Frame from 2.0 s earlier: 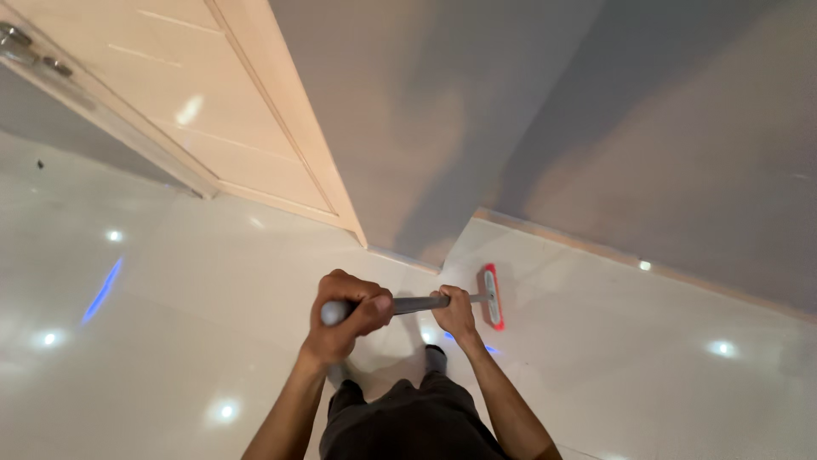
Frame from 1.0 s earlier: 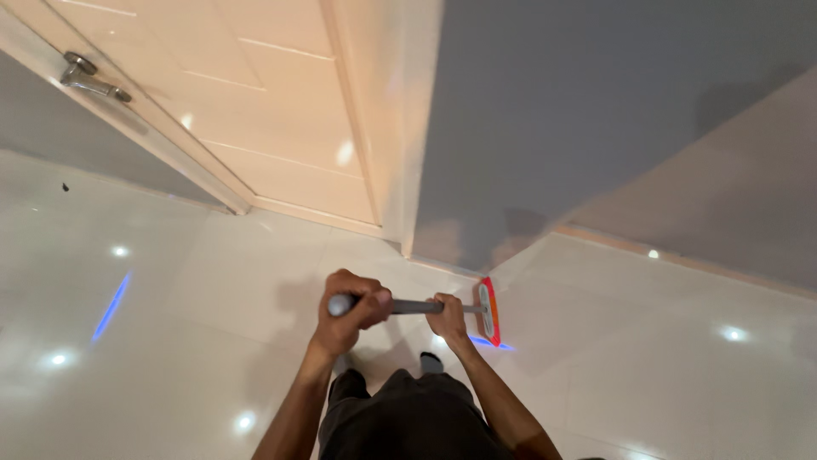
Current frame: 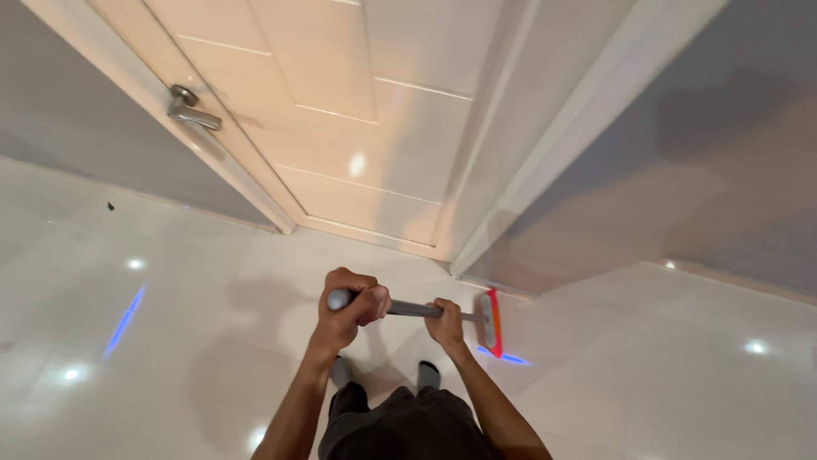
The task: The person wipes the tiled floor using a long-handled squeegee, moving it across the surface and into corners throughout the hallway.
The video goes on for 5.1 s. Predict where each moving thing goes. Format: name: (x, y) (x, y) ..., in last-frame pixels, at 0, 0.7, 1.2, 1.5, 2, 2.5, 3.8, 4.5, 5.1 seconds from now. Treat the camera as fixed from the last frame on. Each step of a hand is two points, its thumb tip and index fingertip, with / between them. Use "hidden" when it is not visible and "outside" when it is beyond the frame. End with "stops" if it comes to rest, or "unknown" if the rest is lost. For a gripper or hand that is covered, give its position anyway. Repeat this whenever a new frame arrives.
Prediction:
red squeegee with long gray handle: (419, 310) (317, 271) (212, 235) (220, 235) (138, 221) (98, 219) outside outside outside
left hand: (376, 289)/(350, 318) (227, 245)/(199, 267) (76, 209)/(43, 230) (81, 195)/(57, 218) outside outside outside outside outside
right hand: (429, 303)/(436, 315) (351, 272)/(356, 278) (260, 245)/(271, 253) (281, 248)/(286, 252) (200, 241)/(211, 244) (184, 232)/(190, 235) outside/(4, 202) outside outside

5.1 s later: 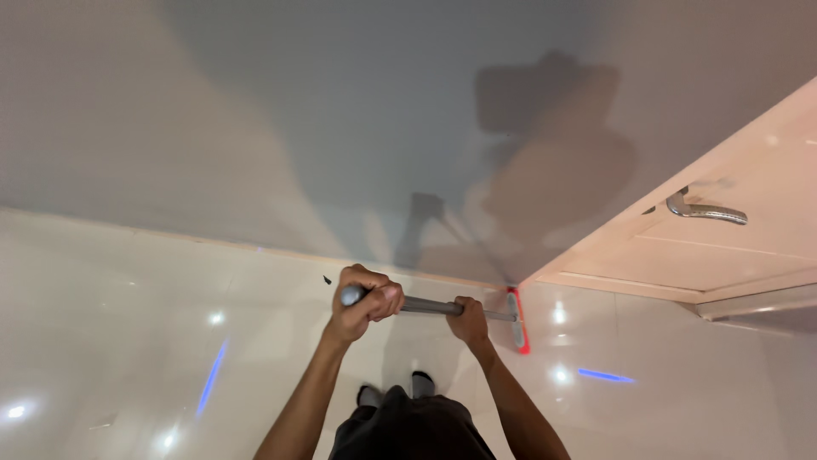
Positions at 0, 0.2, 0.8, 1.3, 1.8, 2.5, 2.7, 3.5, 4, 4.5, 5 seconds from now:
red squeegee with long gray handle: (440, 307) (415, 305) (292, 299) (251, 290) (155, 277) (86, 260) (39, 251) outside outside outside outside
left hand: (388, 290)/(362, 314) (356, 283)/(335, 308) (170, 286)/(135, 311) (125, 268)/(101, 294) outside outside outside outside outside outside outside
right hand: (452, 310)/(452, 313) (431, 306)/(433, 310) (333, 296)/(339, 304) (302, 289)/(308, 297) (231, 286)/(236, 285) (162, 268)/(167, 275) (136, 263)/(143, 268) (99, 248)/(104, 252) (53, 250)/(56, 254) (54, 244)/(59, 249) outside

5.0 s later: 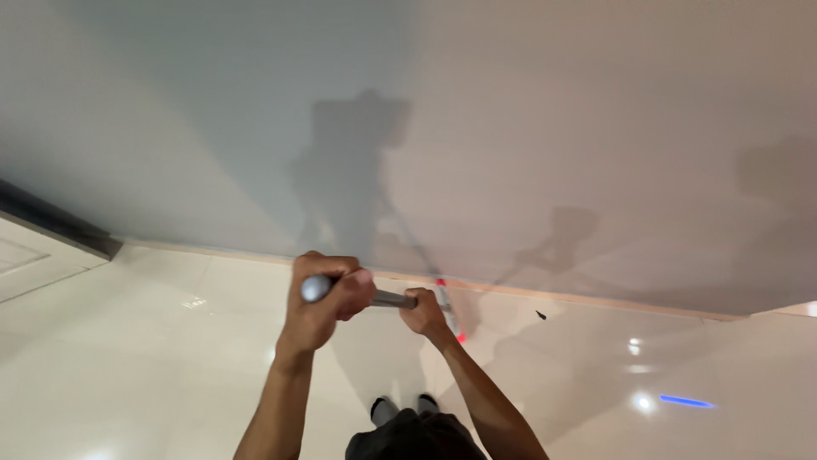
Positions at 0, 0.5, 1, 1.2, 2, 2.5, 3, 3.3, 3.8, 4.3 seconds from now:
red squeegee with long gray handle: (398, 300) (423, 309) (296, 275) (280, 280) (232, 276) (118, 254) (177, 265) (90, 237) (3, 229) (9, 242)
left hand: (361, 272)/(331, 306) (367, 284)/(347, 305) (226, 238)/(192, 262) (181, 244)/(157, 272) (113, 240)/(86, 258) outside (46, 228)/(33, 247) outside outside outside
right hand: (404, 303)/(407, 306) (443, 311)/(443, 316) (330, 282)/(335, 287) (322, 288)/(326, 292) (291, 283)/(289, 289) (201, 270)/(204, 274) (244, 276)/(244, 281) (174, 253)/(177, 258) (113, 250)/(116, 256) (109, 256)/(109, 263)

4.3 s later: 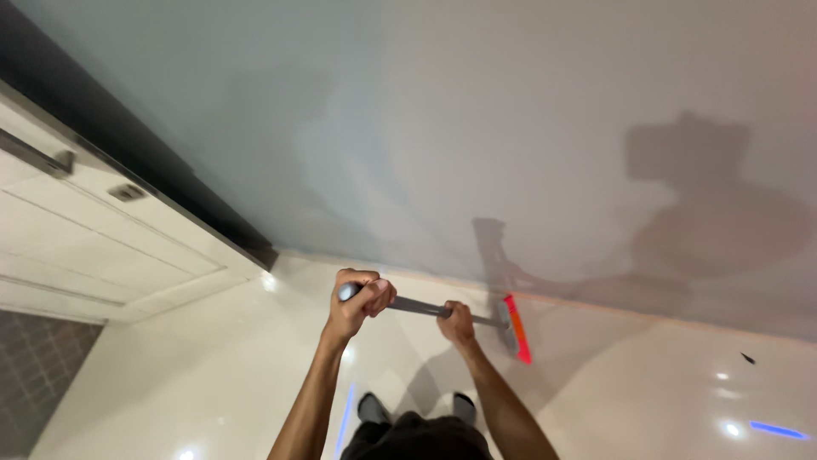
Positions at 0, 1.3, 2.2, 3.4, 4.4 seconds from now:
red squeegee with long gray handle: (430, 309) (279, 328) (274, 388) (109, 444) outside
left hand: (381, 282)/(361, 308) (172, 324)/(149, 352) (148, 379)/(128, 403) outside outside
right hand: (444, 308)/(443, 316) (324, 320)/(327, 325) (327, 367)/(333, 364) (207, 415)/(208, 421) outside

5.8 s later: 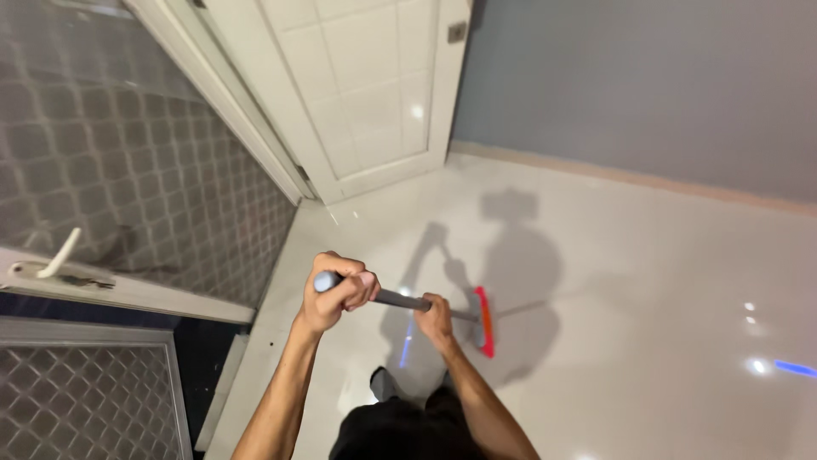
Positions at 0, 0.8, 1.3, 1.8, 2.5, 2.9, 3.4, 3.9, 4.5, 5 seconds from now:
red squeegee with long gray handle: (410, 302) (366, 403) outside outside outside outside outside outside outside outside
left hand: (360, 279)/(334, 296) (271, 423)/(243, 448) outside outside outside outside outside outside outside outside
right hand: (420, 299)/(421, 301) (397, 382)/(396, 383) (276, 424)/(274, 428) (312, 454)/outside outside outside outside outside outside outside

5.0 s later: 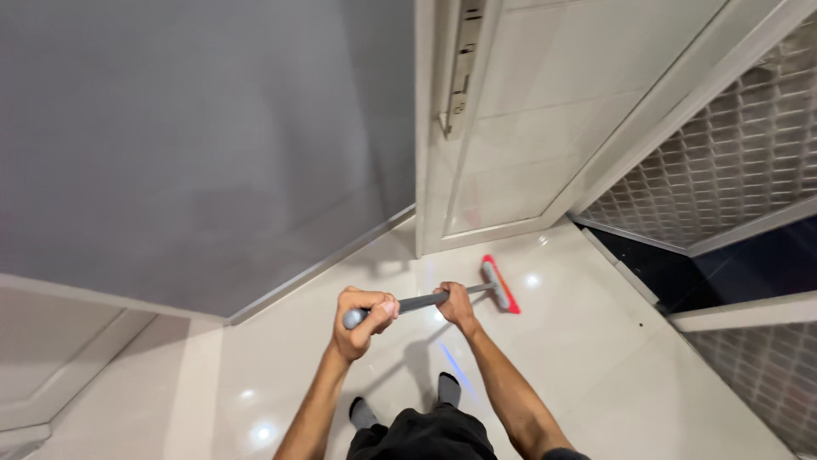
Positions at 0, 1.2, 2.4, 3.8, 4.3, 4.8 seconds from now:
red squeegee with long gray handle: (428, 300) (237, 355) (53, 373) outside outside outside
left hand: (389, 307)/(379, 331) (117, 391)/(116, 422) outside outside outside outside
right hand: (438, 290)/(441, 296) (280, 329)/(290, 336) (165, 343)/(164, 349) (92, 356)/(101, 361) outside (18, 399)/(23, 409)

